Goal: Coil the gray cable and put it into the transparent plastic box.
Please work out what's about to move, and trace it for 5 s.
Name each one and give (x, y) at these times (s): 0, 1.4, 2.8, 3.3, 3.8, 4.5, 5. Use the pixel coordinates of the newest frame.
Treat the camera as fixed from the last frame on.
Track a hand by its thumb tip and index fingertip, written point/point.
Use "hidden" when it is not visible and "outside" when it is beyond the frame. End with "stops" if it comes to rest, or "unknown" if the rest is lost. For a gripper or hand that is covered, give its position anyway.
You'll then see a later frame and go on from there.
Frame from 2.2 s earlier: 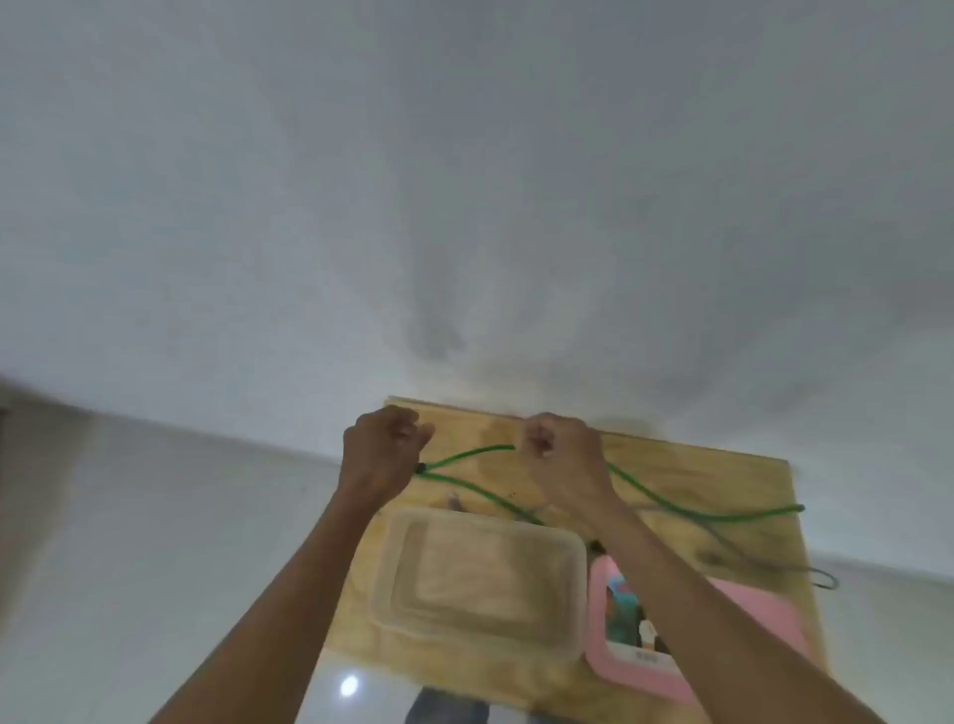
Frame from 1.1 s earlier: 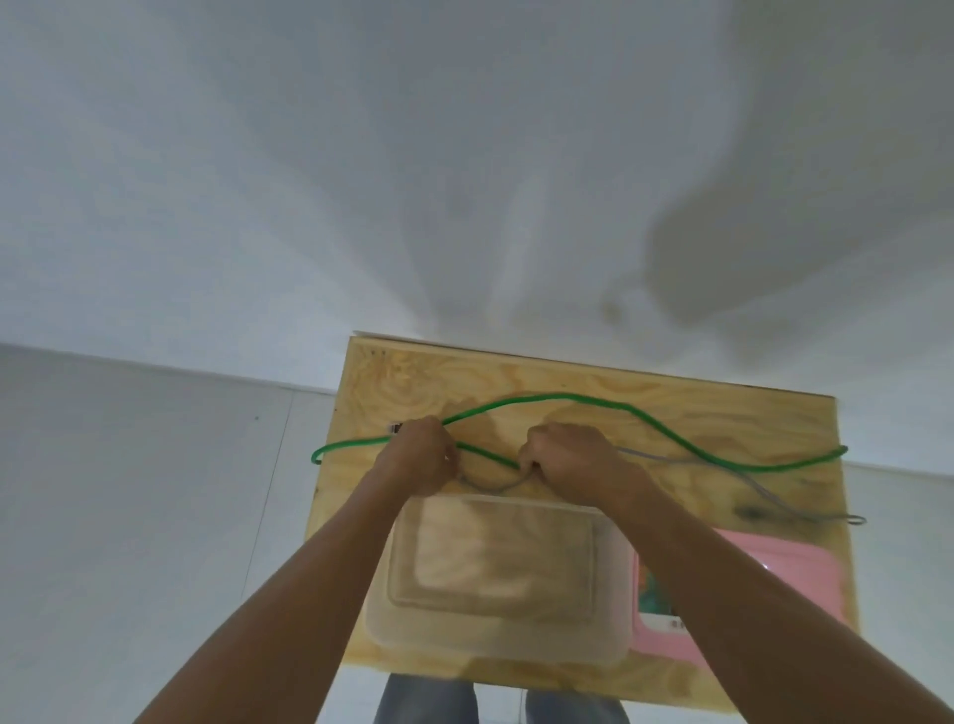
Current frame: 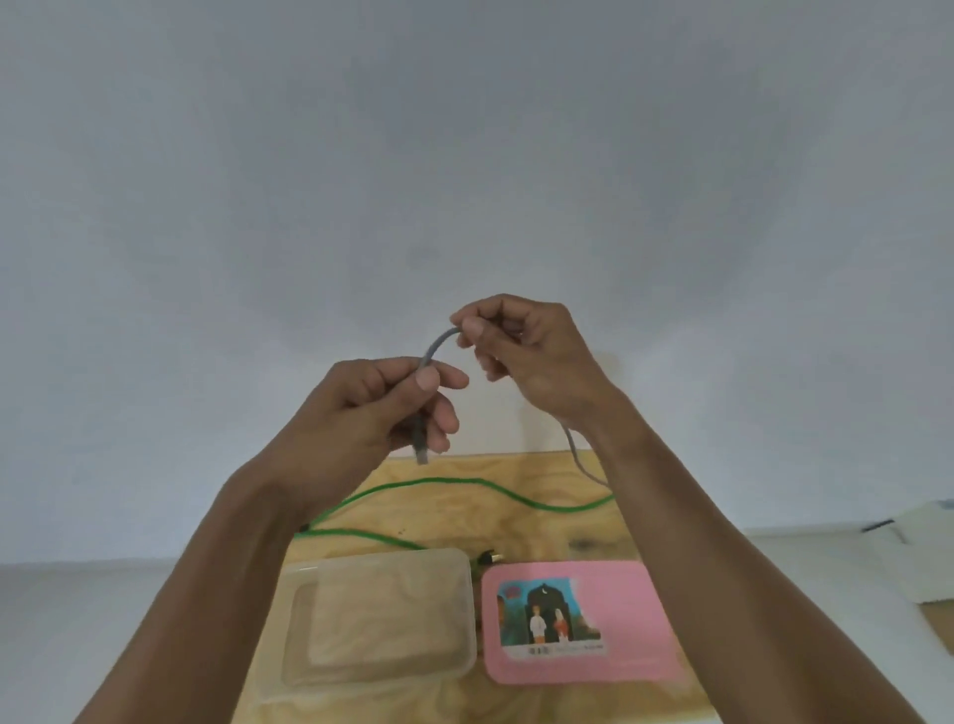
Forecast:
gray cable: (574, 452) (346, 354) (360, 251) (373, 243) (357, 248) (295, 365) (360, 341)
left hand: (429, 376)/(462, 388) (285, 226)/(335, 216) (323, 239)/(379, 283) (356, 314)/(365, 310) (354, 317)/(386, 294) (257, 231)/(307, 240) (302, 252)/(392, 327)
right hand: (468, 322)/(456, 323) (324, 366)/(336, 394) (399, 297)/(400, 297) (406, 277)/(408, 281) (408, 316)/(380, 287) (312, 388)/(317, 387) (368, 274)/(362, 283)

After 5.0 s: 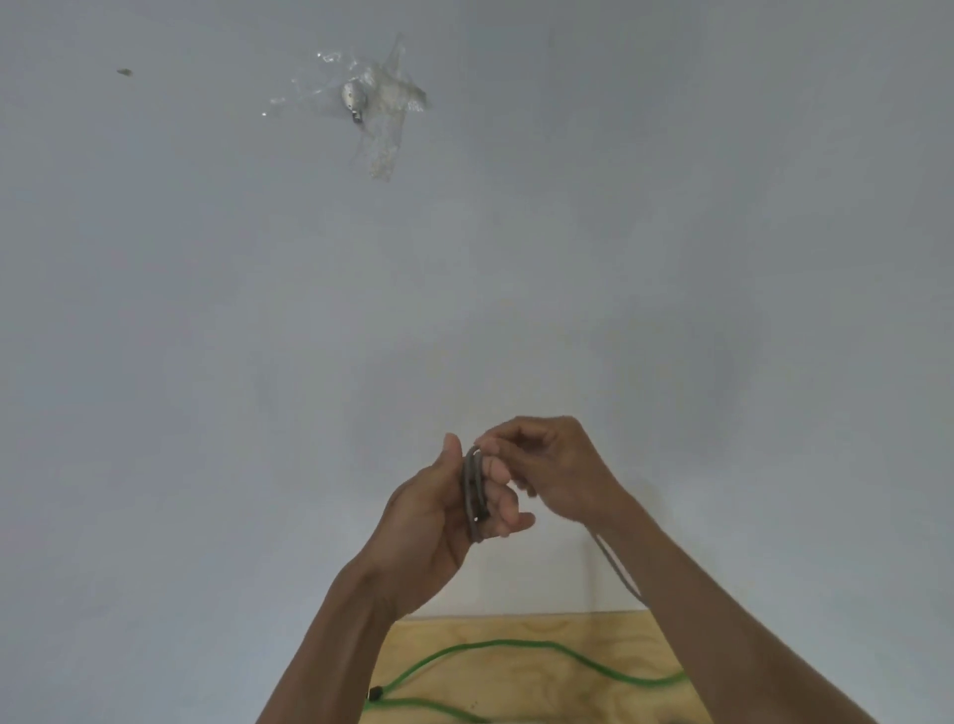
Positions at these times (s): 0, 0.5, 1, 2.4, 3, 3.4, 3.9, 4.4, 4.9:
gray cable: (475, 493) (459, 485) (483, 522) (506, 439) (511, 462) (544, 488) (493, 401) (486, 501) (495, 464)
left hand: (456, 434)/(512, 481) (467, 430)/(494, 446) (475, 453)/(527, 540) (471, 376)/(561, 401) (518, 393)/(549, 476) (508, 391)/(598, 485) (462, 332)/(540, 383) (471, 417)/(528, 498) (453, 386)/(540, 452)
right hand: (486, 444)/(482, 450) (473, 541)/(453, 504) (489, 463)/(503, 447) (519, 475)/(502, 502) (533, 467)/(521, 472) (515, 419)/(544, 418) (482, 464)/(472, 484) (495, 463)/(487, 459) (500, 483)/(502, 505)

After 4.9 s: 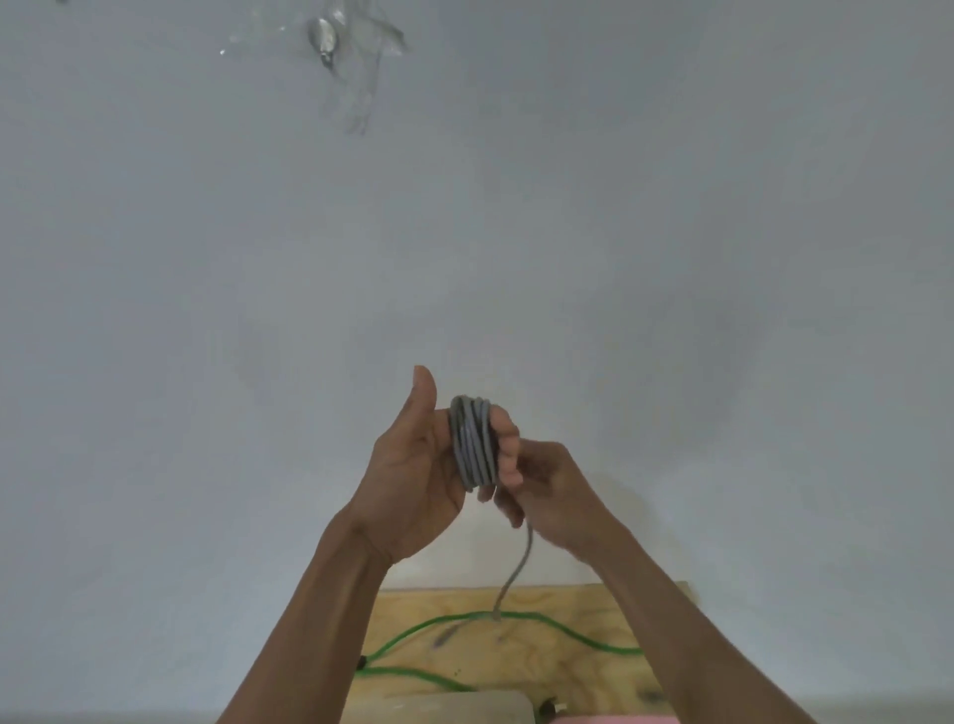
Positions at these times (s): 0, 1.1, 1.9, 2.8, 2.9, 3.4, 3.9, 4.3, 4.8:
gray cable: (474, 442) (479, 446) (481, 465) (464, 453) (463, 453) (473, 446) (488, 440) (497, 426) (500, 434)
left hand: (428, 360)/(520, 430) (432, 362)/(517, 470) (443, 382)/(522, 476) (470, 358)/(496, 459) (481, 357)/(498, 459) (481, 358)/(505, 432) (482, 391)/(493, 413) (482, 416)/(490, 397) (483, 422)/(505, 406)
right hand: (481, 461)/(480, 484) (491, 406)/(472, 429) (482, 423)/(476, 427) (467, 394)/(470, 409) (467, 396)/(468, 410) (471, 385)/(471, 402) (490, 379)/(488, 390) (496, 380)/(493, 392) (511, 367)/(505, 366)

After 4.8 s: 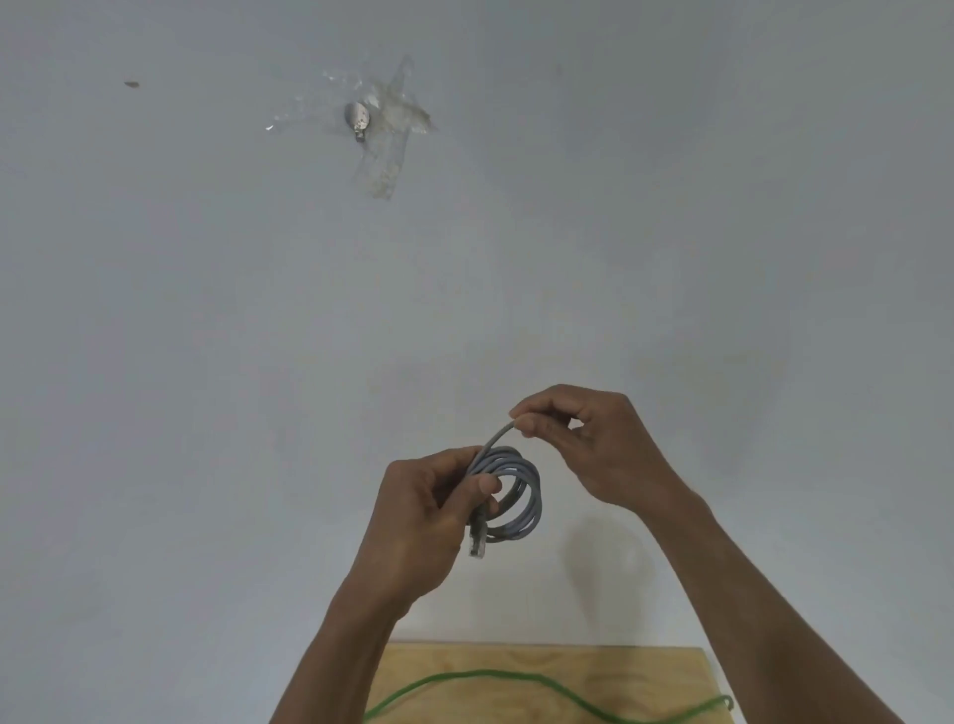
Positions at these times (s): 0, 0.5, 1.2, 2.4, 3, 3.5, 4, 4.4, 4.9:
gray cable: (507, 490) (491, 466) (487, 475) (478, 472) (500, 495) (485, 481) (476, 482) (468, 480) (476, 492)
left hand: (490, 477)/(512, 463) (470, 445)/(497, 434) (459, 459)/(491, 447) (450, 456)/(473, 450) (477, 473)/(506, 482) (457, 468)/(486, 463) (454, 471)/(482, 477) (441, 464)/(468, 467) (454, 477)/(481, 489)
right hand: (520, 422)/(514, 421) (509, 427)/(503, 432) (503, 464)/(481, 435) (533, 416)/(526, 421) (514, 435)/(480, 448) (478, 487)/(458, 481) (468, 514)/(478, 447) (469, 490)/(488, 458) (475, 498)/(483, 463)

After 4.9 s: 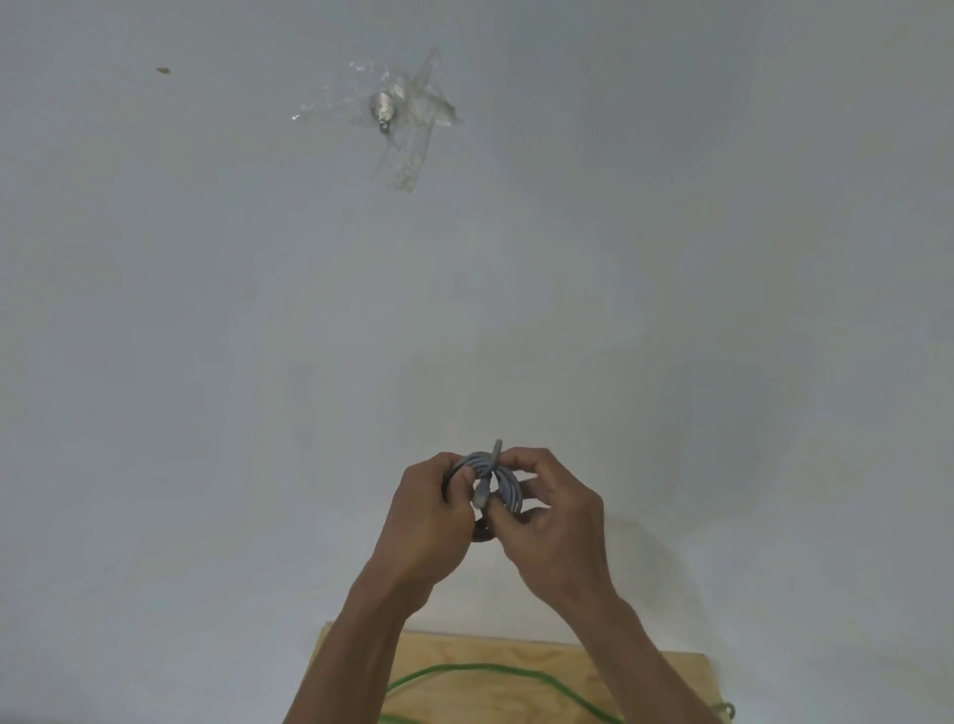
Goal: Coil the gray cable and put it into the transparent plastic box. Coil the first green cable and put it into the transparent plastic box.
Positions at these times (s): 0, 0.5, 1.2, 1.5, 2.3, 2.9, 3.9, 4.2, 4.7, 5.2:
gray cable: (486, 487) (469, 475) (465, 493) (444, 511) (402, 627) outside outside outside outside outside
left hand: (464, 471)/(490, 484) (438, 453)/(462, 471) (441, 479)/(472, 471) (421, 496)/(451, 487) (368, 610)/(384, 597) (324, 701)/(327, 694) outside stops
right hand: (484, 492)/(494, 458) (511, 470)/(501, 467) (482, 491)/(485, 476) (468, 524)/(464, 499) (416, 625)/(434, 602) outside/(442, 717) outside outside outside outside

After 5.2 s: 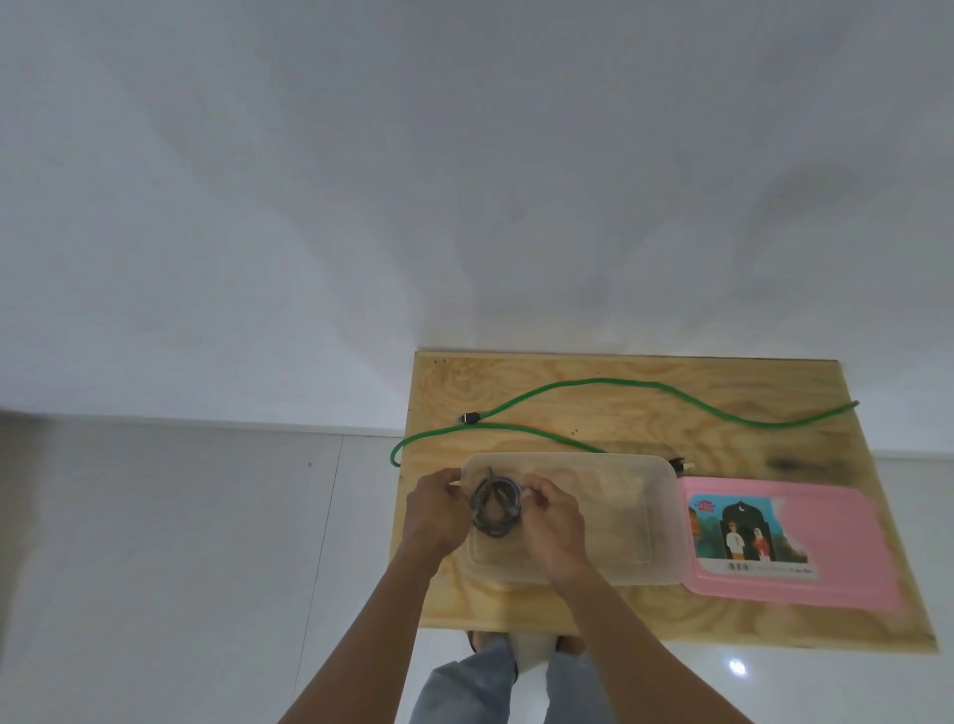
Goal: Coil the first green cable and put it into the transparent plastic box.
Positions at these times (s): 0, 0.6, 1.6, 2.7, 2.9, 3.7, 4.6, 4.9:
green cable: (663, 387) (663, 387) (663, 376) outside outside outside outside outside
left hand: (458, 486)/(466, 470) (453, 444)/(447, 428) (496, 383)/(506, 383) (910, 174)/(892, 194) outside outside unknown
right hand: (529, 493)/(522, 480) (543, 450)/(530, 442) (537, 377)/(526, 376) (927, 92)/(881, 74) outside outside outside outside

